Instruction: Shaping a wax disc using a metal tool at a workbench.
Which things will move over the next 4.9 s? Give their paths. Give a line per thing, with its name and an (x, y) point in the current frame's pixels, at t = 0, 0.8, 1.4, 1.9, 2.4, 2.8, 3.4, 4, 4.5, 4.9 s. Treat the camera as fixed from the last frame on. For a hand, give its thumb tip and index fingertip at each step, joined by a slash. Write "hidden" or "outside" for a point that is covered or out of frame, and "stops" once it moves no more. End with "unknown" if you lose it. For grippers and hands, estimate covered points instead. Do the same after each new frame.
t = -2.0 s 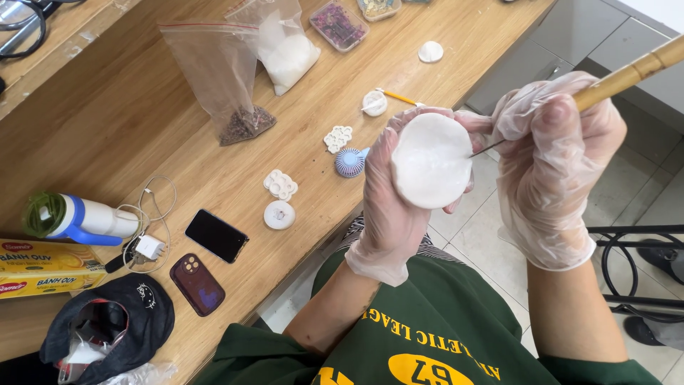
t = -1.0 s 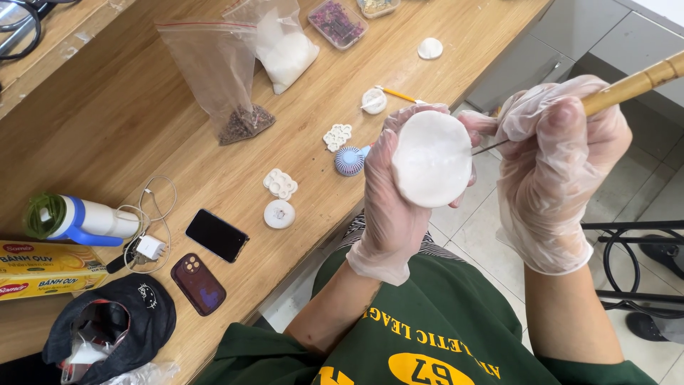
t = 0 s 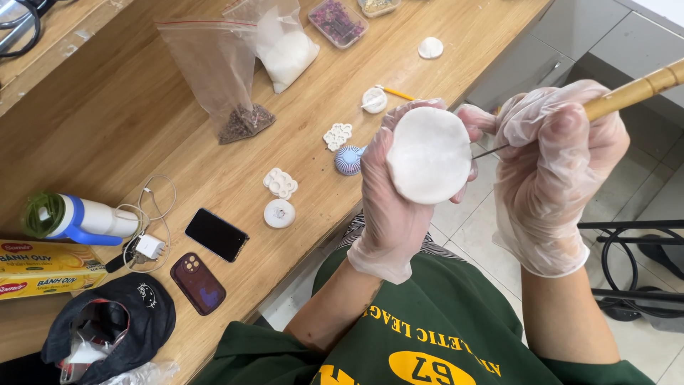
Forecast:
white wax disc: (430, 155) (424, 152) (420, 151) (414, 148) (413, 147) (414, 145) (415, 141) (411, 135) (404, 139) (401, 138)
wooden-handled metal needle tool: (593, 108) (586, 129) (581, 138) (568, 142) (561, 144) (554, 149) (549, 152) (548, 155) (535, 157) (532, 155)
left hand: (377, 125)/(431, 120) (372, 127)/(423, 119) (366, 128)/(418, 117) (358, 128)/(413, 114) (356, 128)/(413, 113) (358, 127)/(412, 116) (361, 128)/(410, 114) (355, 125)/(408, 109) (352, 133)/(395, 111) (351, 134)/(381, 98)
right hand: (568, 123)/(536, 151) (559, 142)/(533, 161) (557, 144)/(530, 168) (547, 146)/(515, 172) (544, 151)/(515, 175) (537, 154)/(502, 172) (533, 160)/(498, 176) (529, 163)/(494, 180) (514, 166)/(483, 177) (510, 163)/(481, 176)

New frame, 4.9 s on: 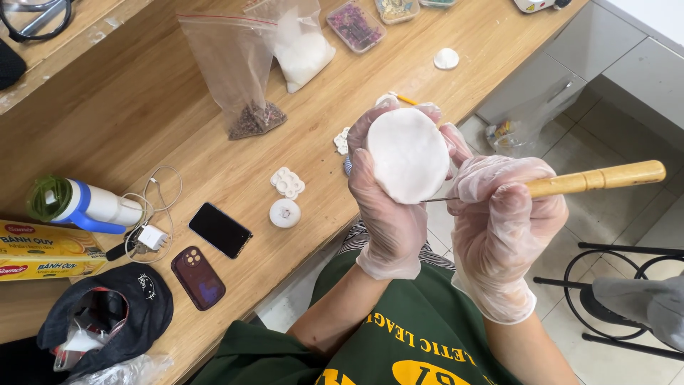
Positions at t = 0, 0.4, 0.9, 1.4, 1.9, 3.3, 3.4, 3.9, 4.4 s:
white wax disc: (408, 155) (408, 155) (410, 157) (419, 160) (421, 162) (435, 170) stops
wooden-handled metal needle tool: (542, 187) (537, 189) (594, 159) (586, 156) (584, 160) (589, 158) (590, 157) (594, 156) (598, 156)
left hand: (357, 148)/(390, 112) (358, 148)/(387, 114) (354, 146)/(399, 118) (359, 143)/(418, 126) (366, 143)/(414, 122) (388, 158)/(426, 132) (391, 160)/(427, 137) (389, 161)/(428, 131) (389, 160)/(429, 128)
right hand: (518, 195)/(487, 202) (508, 193)/(479, 202) (576, 164)/(528, 182) (571, 163)/(524, 182) (558, 161)/(520, 176) (558, 160)/(526, 173) (556, 159)/(525, 174) (563, 155)/(527, 169) (571, 152)/(532, 167)

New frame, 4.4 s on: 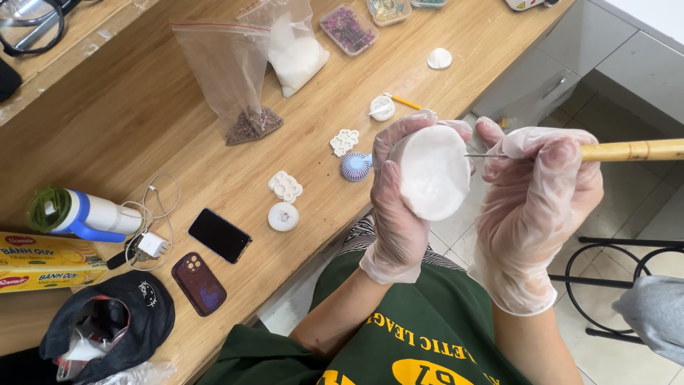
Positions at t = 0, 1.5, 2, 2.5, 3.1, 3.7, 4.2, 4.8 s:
white wax disc: (433, 172) (443, 185) (447, 187) (450, 188) (449, 190) (452, 191) (453, 193) (459, 194)
wooden-handled metal needle tool: (590, 152) (599, 155) (607, 140) (613, 138) (611, 145) (615, 142) (608, 140) (616, 149)
left hand: (385, 160)/(424, 128) (397, 167)/(440, 142) (402, 153)/(454, 137) (408, 149)/(463, 146) (407, 151)/(462, 145) (410, 152)/(462, 148) (412, 154)/(469, 153) (423, 157)/(472, 153)
right hand: (564, 149)/(526, 164) (569, 153)/(532, 159) (574, 137)/(535, 150) (580, 137)/(543, 153) (586, 145)/(547, 160) (593, 137)/(553, 156) (586, 144)/(540, 170) (587, 152)/(548, 164)

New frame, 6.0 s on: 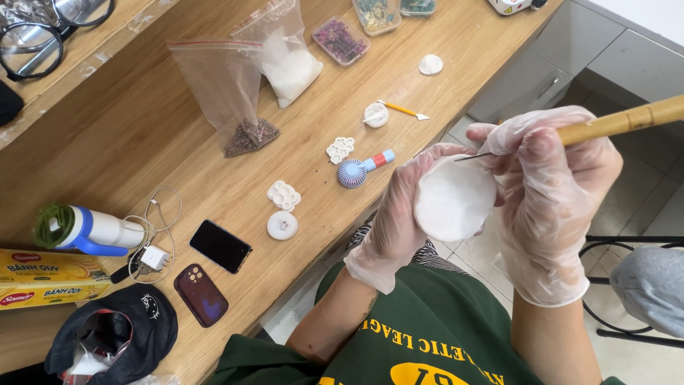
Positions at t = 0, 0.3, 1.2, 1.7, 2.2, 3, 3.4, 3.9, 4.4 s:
white wax disc: (454, 199) (454, 198) (457, 195) (459, 184) (451, 187) (443, 185) (442, 180) (440, 182) (439, 190)
wooden-handled metal needle tool: (576, 133) (565, 125) (558, 119) (565, 114) (561, 118) (553, 123) (556, 121) (557, 122) (548, 119)
left hand: (416, 149)/(468, 166) (412, 147)/(467, 151) (422, 141)/(475, 159) (413, 144)/(476, 156) (398, 135)/(475, 166) (387, 133)/(463, 156) (401, 135)/(460, 147) (391, 133)/(457, 156) (391, 132)/(463, 168)
right hand: (545, 132)/(520, 146) (525, 132)/(503, 149) (514, 132)/(495, 146) (524, 120)/(505, 139) (520, 124)/(500, 140) (513, 128)/(498, 146) (514, 126)/(500, 145) (517, 128)/(496, 147) (515, 127)/(492, 143)

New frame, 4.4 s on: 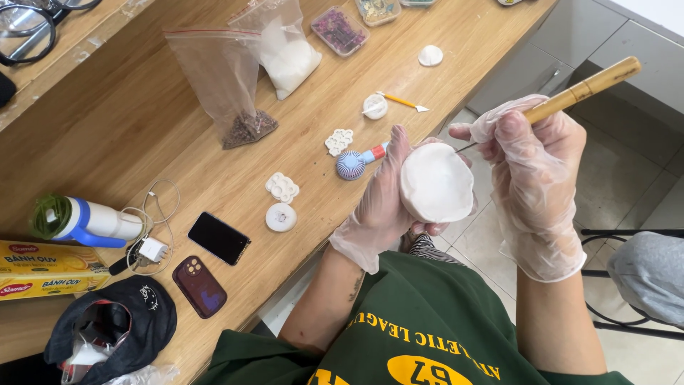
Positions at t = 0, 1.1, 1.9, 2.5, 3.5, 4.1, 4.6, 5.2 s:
white wax disc: (437, 183) (434, 194) (443, 209) (451, 207) (453, 207) (444, 203) stops
wooden-handled metal needle tool: (547, 109) (553, 109) (529, 114) (562, 132) (537, 137) (537, 122) (556, 116) (555, 122)
left hand: (388, 124)/(461, 161) (397, 120)/(469, 187) (416, 135)/(465, 151) (413, 135)/(475, 172) (416, 134)/(472, 157) (410, 130)/(469, 162) (407, 126)/(480, 180) (407, 127)/(476, 178)
right hand: (514, 118)/(490, 134) (527, 122)/(504, 139) (509, 127)/(488, 147) (547, 131)/(517, 156) (518, 142)/(494, 160) (522, 130)/(495, 151) (527, 132)/(504, 148) (516, 140)/(498, 159)

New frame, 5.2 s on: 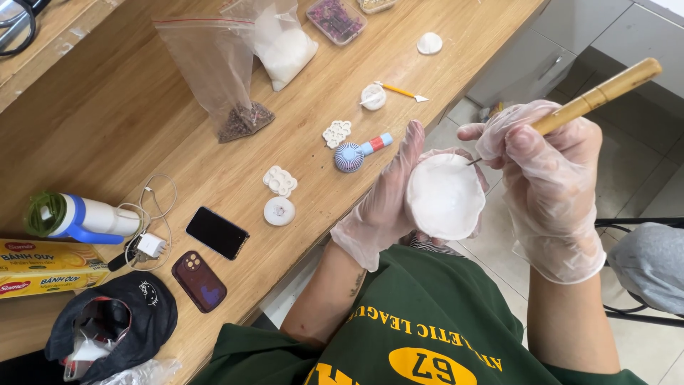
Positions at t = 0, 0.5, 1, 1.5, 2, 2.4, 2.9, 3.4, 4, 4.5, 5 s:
white wax disc: (446, 196) (443, 197) (445, 196) (448, 192) (452, 181) (446, 175) (443, 172) (446, 176) (442, 175) (444, 171) (439, 169)
wooden-handled metal needle tool: (562, 115) (546, 117) (543, 113) (550, 114) (562, 110) (563, 111) (592, 111) (515, 162) (497, 158) (487, 153) (481, 151)
left hand: (406, 121)/(478, 173) (407, 123)/(477, 162) (409, 122)/(477, 149) (407, 122)/(470, 153) (408, 126)/(474, 148) (397, 124)/(468, 142) (391, 134)/(460, 131) (401, 139)/(468, 133) (393, 128)/(464, 132) (400, 124)/(461, 130) (395, 123)/(452, 127)
right hand: (520, 135)/(501, 154) (513, 135)/(494, 157) (506, 137)/(493, 156) (510, 136)/(497, 154) (515, 133)/(501, 147) (518, 128)/(504, 145) (545, 118)/(526, 131) (466, 178)/(475, 145) (479, 178)/(467, 154) (467, 174)/(455, 150) (465, 168)/(453, 150)

